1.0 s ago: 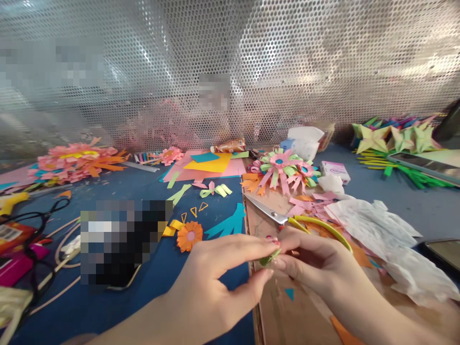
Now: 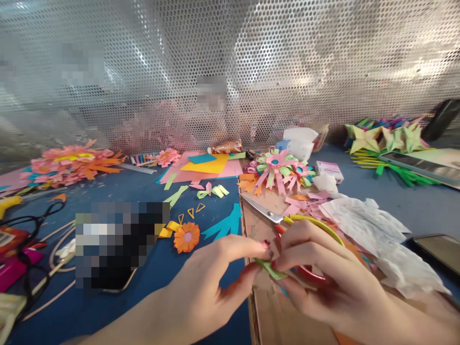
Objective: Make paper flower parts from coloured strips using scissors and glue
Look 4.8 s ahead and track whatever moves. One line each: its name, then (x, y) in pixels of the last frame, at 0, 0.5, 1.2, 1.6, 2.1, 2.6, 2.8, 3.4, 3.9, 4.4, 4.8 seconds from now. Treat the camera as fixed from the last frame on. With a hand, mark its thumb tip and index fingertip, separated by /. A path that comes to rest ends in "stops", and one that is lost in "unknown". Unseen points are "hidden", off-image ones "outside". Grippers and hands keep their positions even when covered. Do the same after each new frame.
light green paper loop: (271, 269) (271, 277) (275, 279) (272, 271) (271, 272) (257, 244) (257, 247) (257, 246) (257, 252) (262, 263) (266, 267)
left hand: (250, 271)/(264, 252) (263, 274)/(278, 266) (257, 274)/(286, 264) (259, 270)/(280, 259) (260, 274)/(283, 262) (254, 243)/(257, 233) (256, 250)/(259, 240) (266, 274)/(252, 210) (275, 292)/(259, 214) (242, 233)/(262, 250) (252, 241)/(261, 268)
right hand: (281, 273)/(278, 273) (286, 277)/(281, 285) (286, 277)/(284, 284) (283, 275)/(281, 275) (286, 275)/(281, 281) (275, 255)/(275, 255) (270, 236)/(285, 268) (267, 256)/(279, 274) (265, 261)/(278, 280) (293, 277)/(278, 283) (306, 285)/(283, 292)

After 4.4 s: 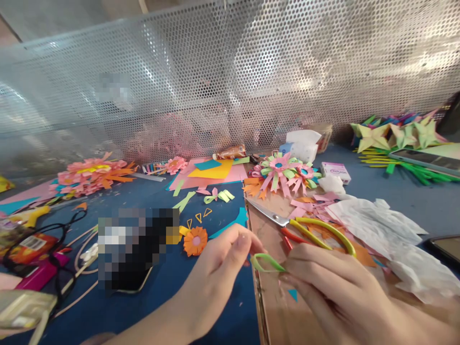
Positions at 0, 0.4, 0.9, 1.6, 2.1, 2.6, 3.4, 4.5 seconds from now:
light green paper loop: (267, 264) (271, 268) (272, 273) (271, 273) (274, 281) (273, 293) (245, 227) (236, 191)
blue paper strip: (224, 229) (224, 229) (224, 229) (224, 229) (224, 229) (214, 210) (217, 208) (241, 222)
left hand: (246, 235)/(267, 252) (256, 242)/(265, 268) (266, 255)/(270, 276) (266, 252)/(269, 276) (268, 257)/(265, 286) (215, 191)/(211, 192) (219, 212)/(212, 208) (210, 196)/(207, 193)
right hand: (298, 277)/(283, 283) (310, 285)/(288, 292) (308, 286)/(285, 296) (311, 301)/(294, 309) (311, 305)/(306, 317) (329, 339)/(307, 329) (255, 223)/(264, 240) (235, 196)/(237, 191)

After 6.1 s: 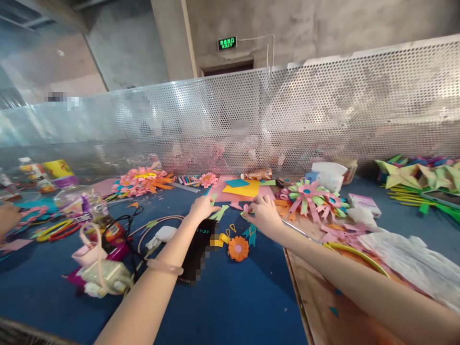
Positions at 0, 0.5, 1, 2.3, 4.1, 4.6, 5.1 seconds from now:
left hand: (215, 203)/(213, 200) (221, 198)/(218, 194) (228, 198)/(227, 196) (208, 205)/(206, 204) (209, 210)/(207, 207) (211, 213)/(208, 209) (212, 213)/(210, 210)
right hand: (246, 213)/(251, 209) (245, 214)/(248, 213) (245, 214)/(247, 214) (219, 211)/(218, 206) (220, 209)/(220, 205) unknown

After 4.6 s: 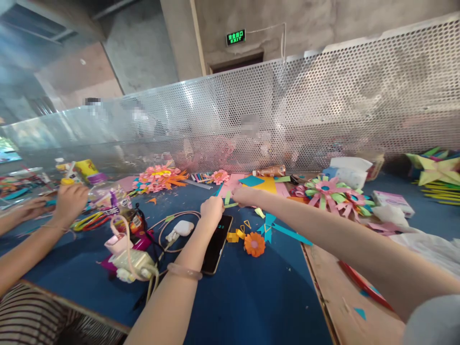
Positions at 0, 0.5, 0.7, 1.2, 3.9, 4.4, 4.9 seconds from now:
light green paper strip: (231, 205) (231, 206) (231, 206) (230, 205) hidden (218, 154) (301, 200)
yellow hot glue gun: hidden hidden hidden hidden hidden (173, 139) (270, 180)

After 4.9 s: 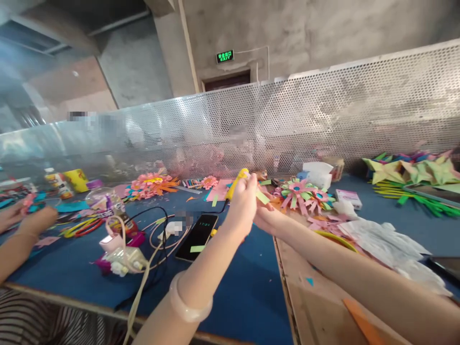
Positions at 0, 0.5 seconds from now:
light green paper strip: (261, 196) (269, 228)
yellow hot glue gun: (239, 181) (280, 186)
left hand: (252, 172)/(252, 181) (276, 204)/(284, 192)

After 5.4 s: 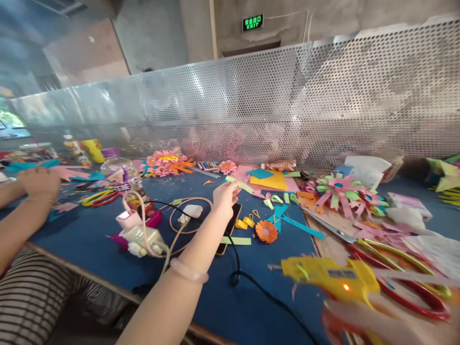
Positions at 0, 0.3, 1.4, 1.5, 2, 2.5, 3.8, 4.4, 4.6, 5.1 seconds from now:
light green paper strip: (239, 184) (231, 182) (236, 186) (236, 186) (236, 187) (236, 188) (233, 186) (191, 151) (186, 155) (196, 161)
yellow hot glue gun: (334, 278) (296, 241) (287, 238) (287, 238) (288, 240) (288, 242) (298, 232) (267, 122) (254, 51) hidden
left hand: (233, 179)/(234, 180) (229, 179)/(230, 179) (233, 181)/(234, 182) (234, 181)/(234, 182) (234, 182)/(234, 183) (234, 183)/(233, 183) (229, 180)/(230, 180) (187, 152)/(189, 152) (183, 150)/(185, 150) (193, 155)/(191, 152)
right hand: (309, 281)/(299, 283) (283, 256)/(296, 276) (279, 256)/(293, 274) (279, 256)/(293, 274) (282, 260)/(296, 276) (281, 262)/(292, 278) (282, 250)/(301, 268) (260, 128)/(253, 130) (245, 76)/(228, 85) unknown

